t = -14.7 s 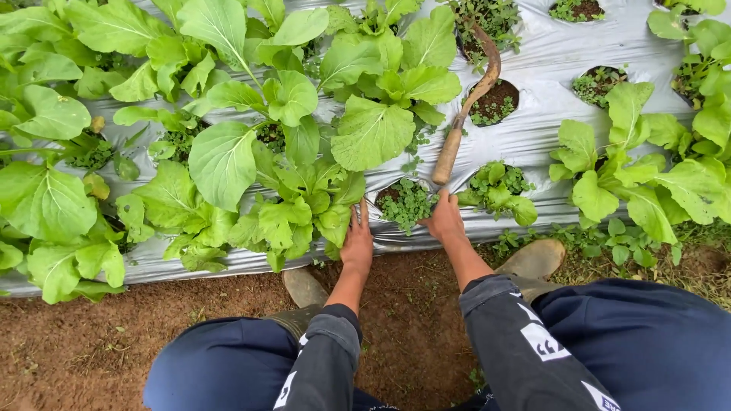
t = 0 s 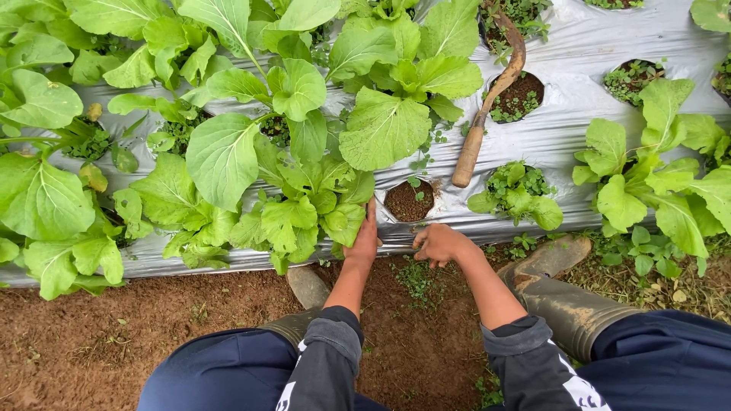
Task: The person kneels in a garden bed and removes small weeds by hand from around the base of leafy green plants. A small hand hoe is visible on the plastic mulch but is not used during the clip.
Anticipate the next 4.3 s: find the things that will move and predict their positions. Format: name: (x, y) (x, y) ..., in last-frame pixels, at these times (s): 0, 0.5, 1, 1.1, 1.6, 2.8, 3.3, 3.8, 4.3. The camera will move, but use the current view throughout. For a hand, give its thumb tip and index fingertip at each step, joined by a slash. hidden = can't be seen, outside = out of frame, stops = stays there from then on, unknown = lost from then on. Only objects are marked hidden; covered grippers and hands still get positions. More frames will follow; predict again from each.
curved sickle with wooden handle: (484, 110) (484, 110) (484, 110) (484, 110) (484, 110) (491, 102) (516, 98) (522, 100) (522, 100)
bunch of small trailing weeds: (427, 148) (427, 148) (427, 148) (427, 148) (427, 148) (427, 148) (427, 148) (427, 148) (410, 133)
right hand: (418, 254)/(419, 244) (422, 265)/(423, 258) (443, 240)/(450, 227) (441, 238)/(451, 226) (438, 232)/(451, 220) (473, 125)/(489, 143) (513, 123)/(527, 127) (443, 134)/(441, 113) (426, 125)/(422, 119)

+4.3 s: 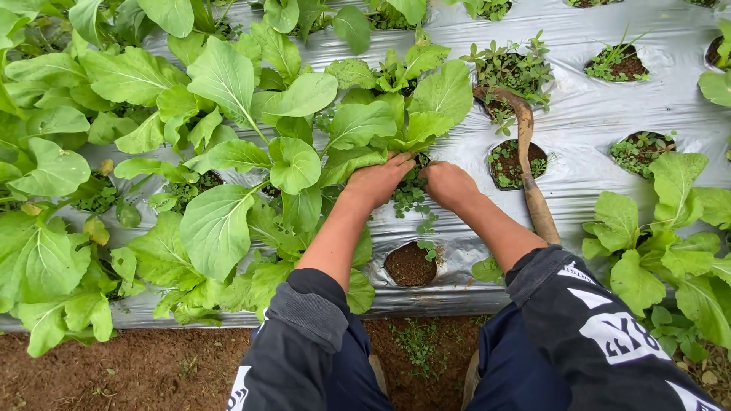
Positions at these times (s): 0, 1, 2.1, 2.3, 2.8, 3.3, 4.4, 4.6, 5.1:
bunch of small trailing weeds: (411, 194) (417, 190) (422, 187) (418, 188) (420, 186) (421, 187) (417, 189) (415, 190) (421, 172)
right hand: (427, 187)/(424, 181) (433, 179)/(432, 165) (440, 170)/(433, 154) (431, 171)/(421, 159) (435, 160)/(429, 154) (432, 174)/(428, 158) (425, 182)/(423, 170) (422, 196)/(413, 173) (425, 176)/(424, 174)

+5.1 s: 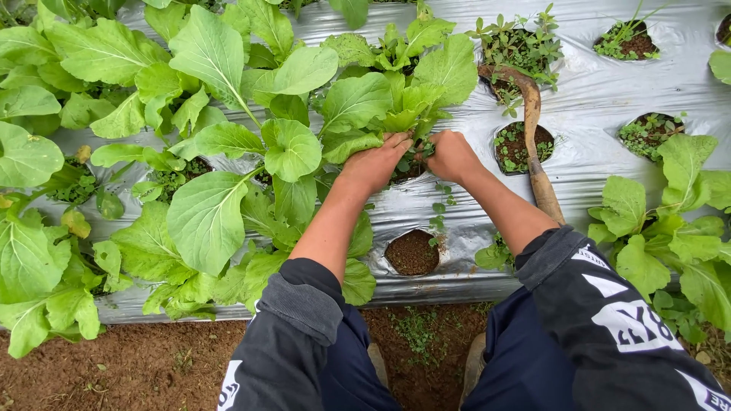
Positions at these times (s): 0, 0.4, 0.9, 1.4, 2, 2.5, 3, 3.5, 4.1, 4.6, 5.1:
bunch of small trailing weeds: (423, 158) (413, 165) (421, 153) (405, 169) (396, 175) (411, 154) (393, 181) (405, 161) (416, 180) (414, 178) (413, 166)
left hand: (376, 167)/(410, 144) (376, 167)/(411, 143) (375, 165)/(412, 137) (372, 165)/(408, 137) (367, 163)/(409, 131) (369, 166)/(408, 127) (364, 165)/(406, 129) (379, 167)/(408, 126) stops
right hand: (427, 162)/(426, 160) (408, 177)/(419, 159) (430, 151)/(427, 151) (406, 176)/(411, 165) (402, 180)/(398, 164) (410, 161)/(409, 158) (387, 183)/(388, 166) (409, 170)/(408, 168) (405, 173)/(392, 164) (390, 160)/(390, 165) (431, 176)/(415, 155)

